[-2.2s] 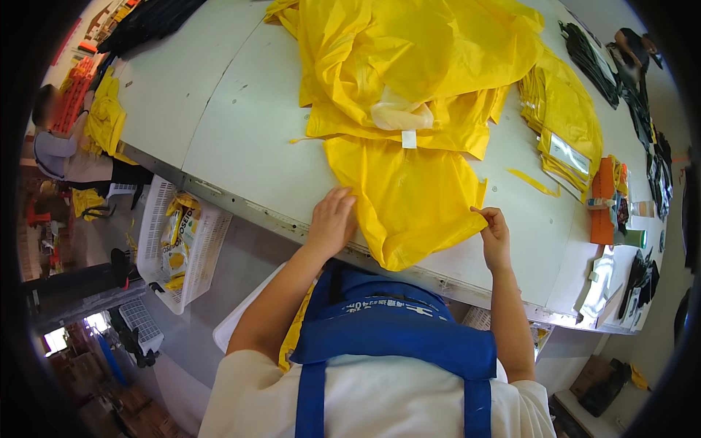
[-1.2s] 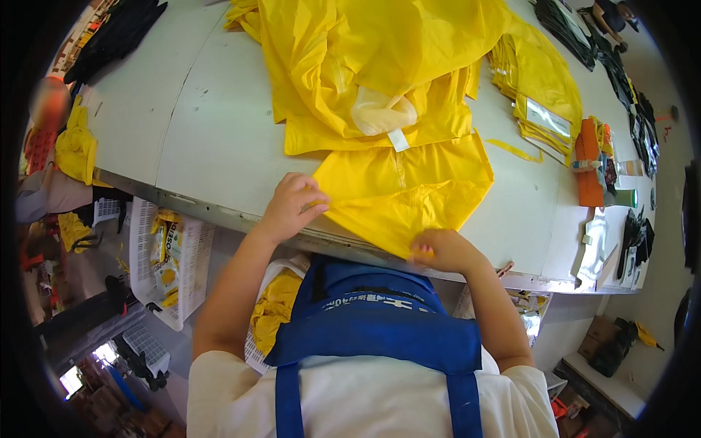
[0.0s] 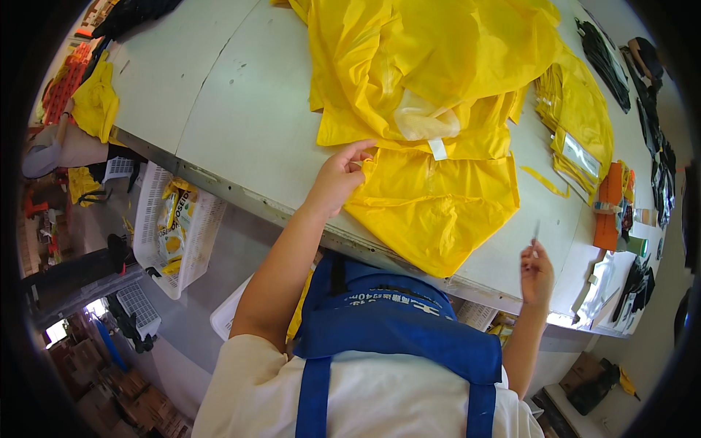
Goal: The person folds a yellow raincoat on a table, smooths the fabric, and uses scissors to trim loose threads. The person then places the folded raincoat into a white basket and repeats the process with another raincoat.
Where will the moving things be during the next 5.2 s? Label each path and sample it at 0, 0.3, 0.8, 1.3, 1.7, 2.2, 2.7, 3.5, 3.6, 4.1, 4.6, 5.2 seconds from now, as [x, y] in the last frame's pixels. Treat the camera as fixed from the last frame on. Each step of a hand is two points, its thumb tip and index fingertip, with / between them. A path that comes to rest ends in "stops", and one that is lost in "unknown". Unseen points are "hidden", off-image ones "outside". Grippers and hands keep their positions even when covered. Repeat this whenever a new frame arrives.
yellow raincoat: [422, 93] [421, 99] [420, 99] [416, 101] [418, 105] [421, 102] [430, 104] [421, 103] [422, 99] [423, 95] [423, 84] [425, 79]
pink thread snips: [536, 238] [455, 204] [400, 163] [427, 165] [406, 192] [516, 196] [540, 218] stops
left hand: [365, 178]/[370, 148] [370, 178]/[367, 172] [381, 195]/[380, 193] [373, 185]/[379, 181] [371, 184]/[373, 182] [328, 171]/[319, 155] [343, 200]/[344, 190] [353, 203]/[343, 183] [381, 216]/[387, 191] [408, 209]/[420, 181] [401, 163]/[405, 137] [398, 185]/[406, 166]
right hand: [531, 258]/[532, 241] [464, 210]/[454, 203] [389, 174]/[391, 167] [432, 170]/[420, 169] [406, 199]/[399, 192] [510, 201]/[514, 196] [434, 275]/[429, 250] [396, 241]/[401, 210] [398, 244]/[399, 216] [490, 208]/[490, 193] [410, 240]/[402, 212] [441, 199]/[442, 198]

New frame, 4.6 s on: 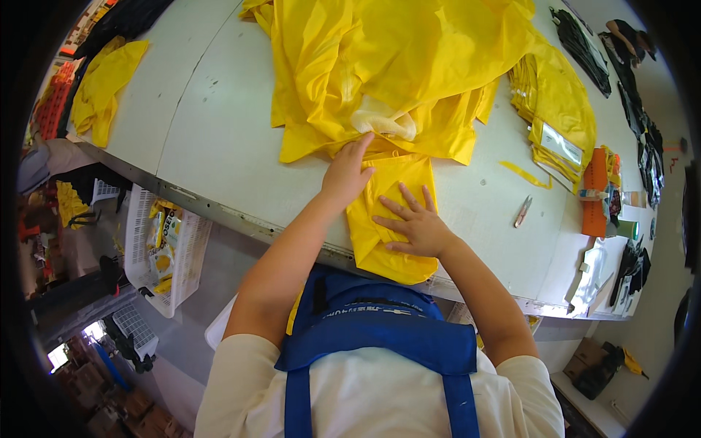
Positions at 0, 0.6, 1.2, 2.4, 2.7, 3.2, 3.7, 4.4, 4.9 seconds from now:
yellow raincoat: [389, 88] [391, 82] [376, 57] [388, 62] [370, 52] [377, 51] [376, 55] [374, 67] [382, 99]
left hand: [372, 169]/[375, 142] [371, 191]/[378, 172] [397, 216]/[396, 210] [379, 192]/[374, 189] [376, 182]/[372, 168] [374, 199]/[376, 183] [364, 201]/[364, 189] [363, 222]/[362, 216] [369, 222]/[375, 207]
right hand: [388, 246]/[377, 218] [416, 202]/[418, 200] [417, 226]/[414, 212] [403, 200]/[403, 182] [408, 186]/[401, 171] [418, 203]/[415, 187] [419, 202]/[419, 189] [420, 218]/[424, 210] [414, 214]/[418, 211]

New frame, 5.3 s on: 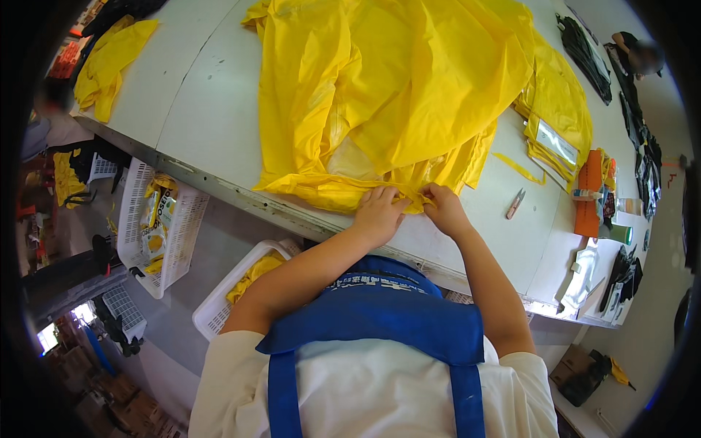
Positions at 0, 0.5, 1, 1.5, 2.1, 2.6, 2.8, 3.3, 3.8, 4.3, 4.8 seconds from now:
yellow raincoat: [383, 93] [387, 92] [384, 89] [386, 92] [387, 101] [383, 86] [374, 69] [386, 80] [402, 79] [391, 71] [391, 71]
pink thread snips: [515, 204] [515, 204] [515, 204] [515, 204] [495, 170] [332, 204] [338, 209] [398, 186] [505, 241] stops
yellow fabric strip with white tag: hidden hidden hidden hidden hidden hidden hidden hidden [617, 177] [603, 160] [672, 157]
left hand: [401, 215]/[408, 201] [410, 211]/[404, 203] [402, 210]/[397, 209] [299, 184]/[296, 182] [327, 213]/[323, 214] [327, 214]/[324, 212] [329, 219]/[327, 221] [315, 220]/[314, 217] [334, 223]/[335, 194] [338, 295]/[324, 273] [317, 336]/[297, 327]
right hand: [428, 205]/[424, 190] [436, 202]/[432, 201] [419, 211]/[420, 205] [442, 205]/[447, 196] [490, 191]/[489, 181] [349, 206]/[341, 193] [356, 211]/[350, 198] [408, 196]/[412, 182] [546, 219]/[557, 216] [590, 159]/[593, 155] unknown

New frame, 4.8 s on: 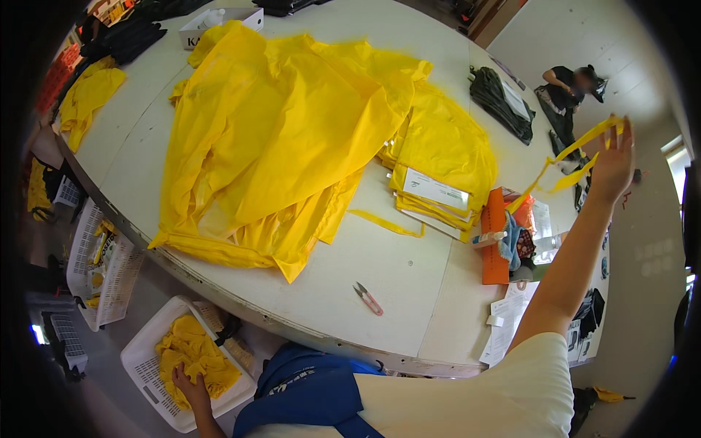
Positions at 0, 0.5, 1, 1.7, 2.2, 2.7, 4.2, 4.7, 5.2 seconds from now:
yellow fabric strip with white tag: [580, 145] hidden hidden hidden outside outside hidden hidden hidden
left hand: [197, 376]/[179, 363] [211, 391]/[142, 333] outside outside outside outside unknown

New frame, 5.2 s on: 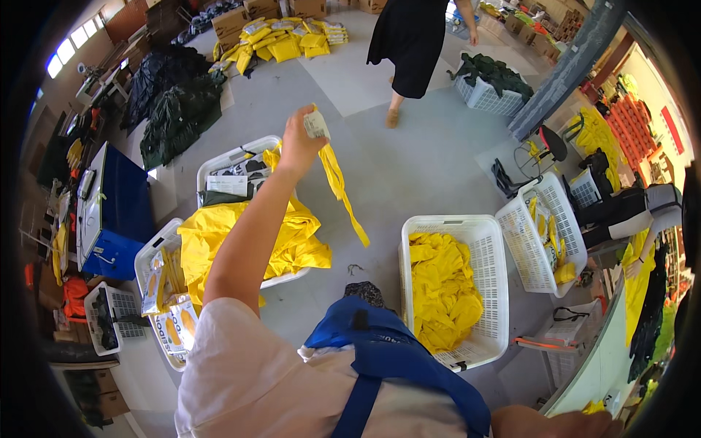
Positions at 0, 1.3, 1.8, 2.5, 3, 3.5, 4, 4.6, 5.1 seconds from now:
yellow raincoat: [595, 408] [595, 408] [595, 408] [595, 408] [595, 408] outside outside outside outside
yellow fabric strip with white tag: [326, 153] [365, 206] [464, 414] outside hidden outside stops
left hand: [321, 138]/[311, 107] [369, 227]/[366, 194] [449, 436]/[486, 423] [470, 416]/[488, 404] outside [545, 428]/[557, 422] outside [586, 416]/[583, 416] [581, 412]/[595, 408]

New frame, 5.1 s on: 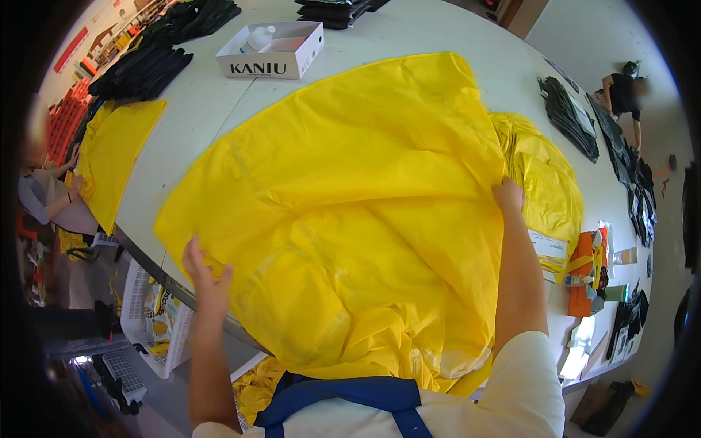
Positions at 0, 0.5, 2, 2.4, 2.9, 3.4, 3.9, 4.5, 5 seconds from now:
yellow raincoat: [350, 224] [326, 254] [256, 292] [203, 306] [174, 316] [139, 328] [225, 281] [154, 329] [175, 336]
left hand: [227, 270]/[198, 235] [333, 192]/[338, 177] [244, 284]/[253, 266] [259, 304]/[255, 288] [258, 317]/[253, 311] [236, 302]/[233, 295] [243, 290]/[243, 285] [189, 324]/[182, 324] [209, 337]/[202, 338]
right hand: [494, 189]/[504, 184] [388, 294]/[387, 283] [414, 391]/[404, 376] [242, 310]/[217, 314] [234, 300]/[242, 286] [491, 55]/[478, 53] [251, 327]/[250, 323] [221, 291]/[225, 282] [226, 335]/[228, 326]

